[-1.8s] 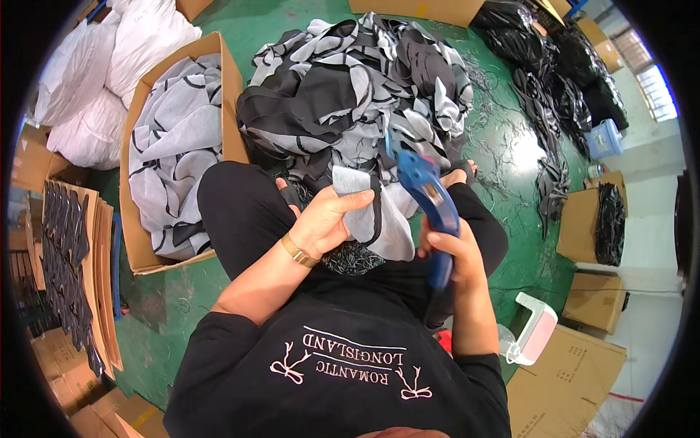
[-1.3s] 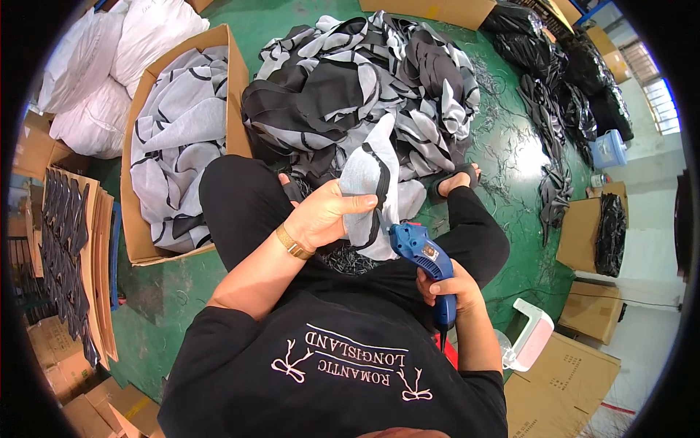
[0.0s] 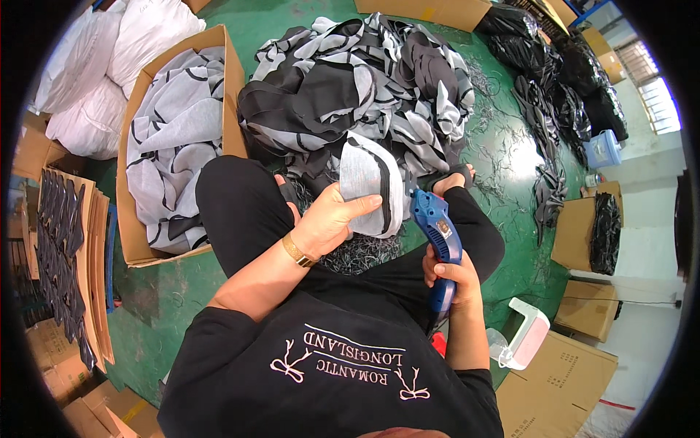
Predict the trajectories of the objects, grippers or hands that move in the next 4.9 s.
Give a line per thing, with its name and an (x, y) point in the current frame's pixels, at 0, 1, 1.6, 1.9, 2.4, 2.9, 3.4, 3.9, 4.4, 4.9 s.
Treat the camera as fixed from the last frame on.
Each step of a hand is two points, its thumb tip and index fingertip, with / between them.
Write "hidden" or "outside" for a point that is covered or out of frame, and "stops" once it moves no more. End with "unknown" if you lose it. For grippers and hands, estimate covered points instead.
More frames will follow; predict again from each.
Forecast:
blue electric scissors: (441, 232) (435, 236) (419, 239) (419, 240) (419, 242) (424, 213) (467, 197) (458, 182) (450, 180) (443, 183)
grey fabric piece with black trim: (372, 186) (367, 198) (362, 196) (365, 196) (367, 222) (370, 236) (208, 85) (215, 82) hidden hidden
left hand: (377, 197)/(387, 183) (359, 184)/(368, 177) (364, 196)/(366, 184) (365, 204)/(368, 190) (360, 223)/(372, 206) (351, 239)/(369, 226) (185, 117)/(171, 103) (341, 213)/(338, 206) (333, 235)/(324, 236) (334, 222)/(329, 227)
right hand: (441, 271)/(430, 256) (431, 269)/(429, 250) (420, 275)/(418, 255) (423, 275)/(419, 258) (423, 278)/(417, 264) (426, 255)/(417, 239) (462, 227)/(452, 212) (456, 209)/(446, 200) (453, 206)/(439, 200) (443, 207)/(431, 201)

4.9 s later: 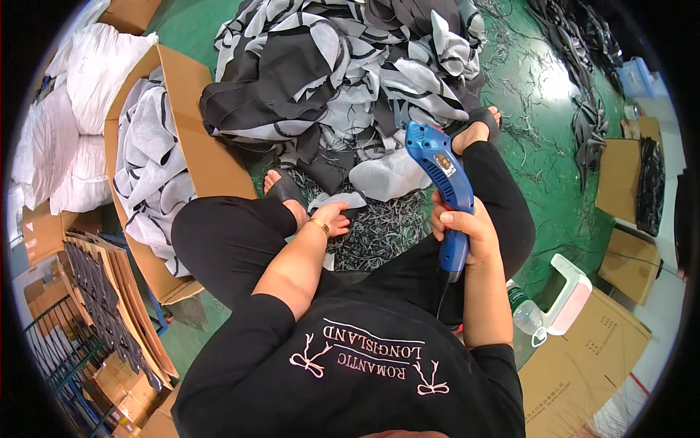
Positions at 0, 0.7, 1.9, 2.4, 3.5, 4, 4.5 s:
blue electric scissors: (446, 175) (434, 167) (398, 191) (361, 217) (414, 237) (408, 254) (410, 256)
grey fabric piece with black trim: (338, 201) (383, 178) (336, 309) (310, 260) (292, 235) (277, 235) (277, 239)
left hand: (344, 202)/(342, 205) (352, 183)/(357, 177) (292, 268)/(341, 264) (291, 221)/(329, 211) (306, 213)/(316, 197) (312, 218)/(314, 199) (323, 234)/(327, 219)
right hand: (445, 218)/(434, 198) (430, 214)/(424, 186) (407, 241)/(401, 209) (362, 266)/(371, 231) (410, 284)/(415, 254) (409, 296)/(413, 272) (411, 300)/(411, 274)

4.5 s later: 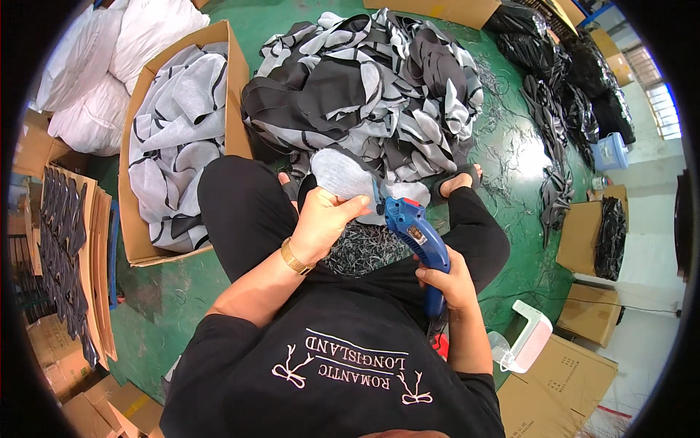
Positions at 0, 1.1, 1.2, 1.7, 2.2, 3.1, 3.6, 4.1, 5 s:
blue electric scissors: (421, 238) (427, 244) (421, 250) (426, 249) (429, 238) (438, 245) (434, 251) (457, 229) (434, 249)
grey fabric piece with black trim: (343, 178) (360, 178) (358, 176) (360, 179) (365, 191) (372, 209) (375, 216) (379, 208) (371, 200)
left hand: (365, 198)/(369, 188) (368, 187)/(370, 168) (367, 185)/(368, 165) (373, 192)/(371, 172) (378, 211)/(378, 190) (379, 186)/(387, 165) (387, 194)/(396, 171) (385, 193)/(392, 175) (378, 189)/(379, 171)
right hand: (420, 275)/(418, 256) (423, 281)/(424, 259) (420, 285)/(422, 263) (423, 284)/(425, 263) (424, 277)/(424, 255) (440, 282)/(428, 267) (438, 290)/(425, 273) (454, 270)/(443, 254) (432, 285)/(435, 261)

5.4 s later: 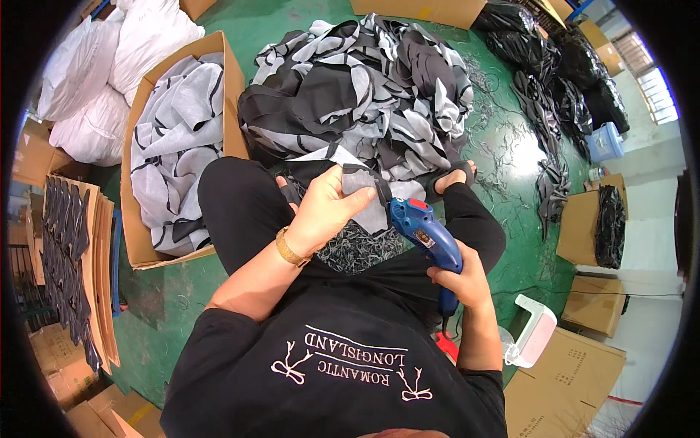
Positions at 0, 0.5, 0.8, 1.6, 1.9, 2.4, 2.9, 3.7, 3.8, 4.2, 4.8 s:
blue electric scissors: (429, 238) (428, 238) (425, 239) (432, 172) (427, 176) (443, 180) (439, 169) (425, 199) (427, 216) (421, 235) (427, 234)
grey fabric piece with black trim: (361, 194) (358, 202) (353, 211) (391, 201) (395, 222) (384, 238) (377, 234) (348, 179) (344, 175) (349, 174) (354, 179)
left hand: (372, 192)/(371, 178) (370, 210)/(365, 202) (360, 221)/(356, 211) (381, 246)/(392, 231) (367, 256)/(391, 246) (324, 231)/(351, 235) (376, 205)/(393, 208) (357, 175)/(362, 169) (355, 170)/(358, 162) (368, 179)/(367, 162) (373, 190)/(375, 174)
right hand: (431, 274)/(433, 251) (438, 275)/(429, 249) (439, 277)/(428, 252) (420, 208)/(424, 185) (422, 216)/(414, 194) (445, 213)/(429, 195) (432, 197)/(433, 184) (416, 236)/(420, 215) (422, 252)/(423, 233) (418, 271)/(418, 253) (422, 271)/(419, 252)

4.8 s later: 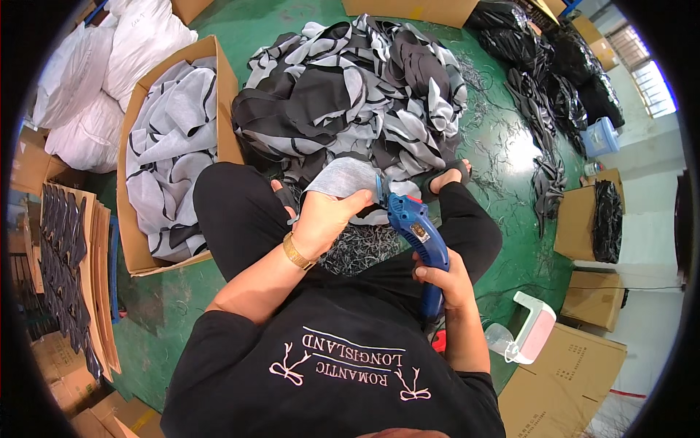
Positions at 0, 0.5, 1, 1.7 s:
blue electric scissors: (422, 234) (432, 203) (399, 169) (393, 177)
grey fabric piece with black trim: (348, 182) (364, 191) (363, 195) (359, 198)
left hand: (368, 193)/(369, 176) (368, 200)/(375, 181) (376, 210)/(382, 189) (375, 205)/(379, 187)
right hand: (419, 272)/(415, 253) (429, 244)/(423, 228) (387, 211)/(400, 188) (379, 225)/(394, 194)

